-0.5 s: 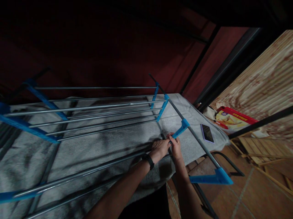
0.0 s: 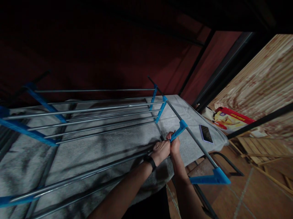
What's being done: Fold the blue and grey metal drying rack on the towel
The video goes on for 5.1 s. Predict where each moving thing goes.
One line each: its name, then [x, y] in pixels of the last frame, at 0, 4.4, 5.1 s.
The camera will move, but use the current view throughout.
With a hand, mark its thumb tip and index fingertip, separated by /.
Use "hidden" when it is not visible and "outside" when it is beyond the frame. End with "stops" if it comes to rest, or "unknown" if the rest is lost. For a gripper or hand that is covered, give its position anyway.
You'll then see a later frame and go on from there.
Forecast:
blue and grey metal drying rack: [114, 133] [116, 141] [108, 139]
left hand: [169, 146]/[169, 147] [149, 161]/[152, 154] [125, 180]/[135, 168]
right hand: [175, 133]/[171, 139] [176, 138]/[173, 139] [165, 161]/[163, 156]

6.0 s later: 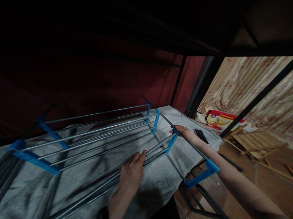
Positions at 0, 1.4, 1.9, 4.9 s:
blue and grey metal drying rack: [112, 149] [112, 151] [113, 153] [97, 168]
left hand: [140, 160]/[145, 151] [138, 157]/[146, 148] [142, 155]/[146, 146] outside
right hand: [174, 127]/[171, 132] [175, 127]/[172, 133] [175, 126]/[172, 126] outside

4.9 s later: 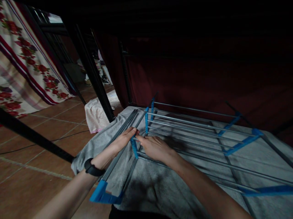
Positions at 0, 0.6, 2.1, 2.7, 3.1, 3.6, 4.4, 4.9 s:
left hand: [138, 129]/[139, 131] [139, 130]/[139, 129] [141, 132]/[140, 133] [141, 132]/[139, 134] [142, 134]/[139, 134] unknown
right hand: [142, 143]/[135, 137] [144, 145]/[142, 137] [182, 156]/[186, 157] stops

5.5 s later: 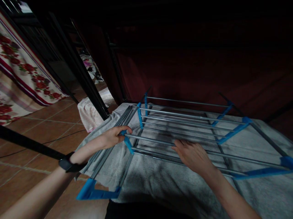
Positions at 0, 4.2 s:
right hand: [174, 148]/[178, 149] [168, 142]/[172, 141]

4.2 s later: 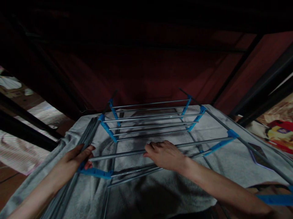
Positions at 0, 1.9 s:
right hand: [145, 157]/[150, 153] [143, 161]/[147, 160]

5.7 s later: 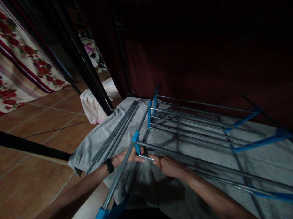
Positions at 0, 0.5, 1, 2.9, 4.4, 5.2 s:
blue and grey metal drying rack: [188, 145] [186, 145] [189, 146] [188, 145] [185, 139] [185, 146]
right hand: [154, 163]/[147, 157] [163, 161]/[157, 157] [158, 159]/[153, 152] [156, 158]/[150, 152] [253, 185]/[263, 186] [187, 179]/[180, 168]

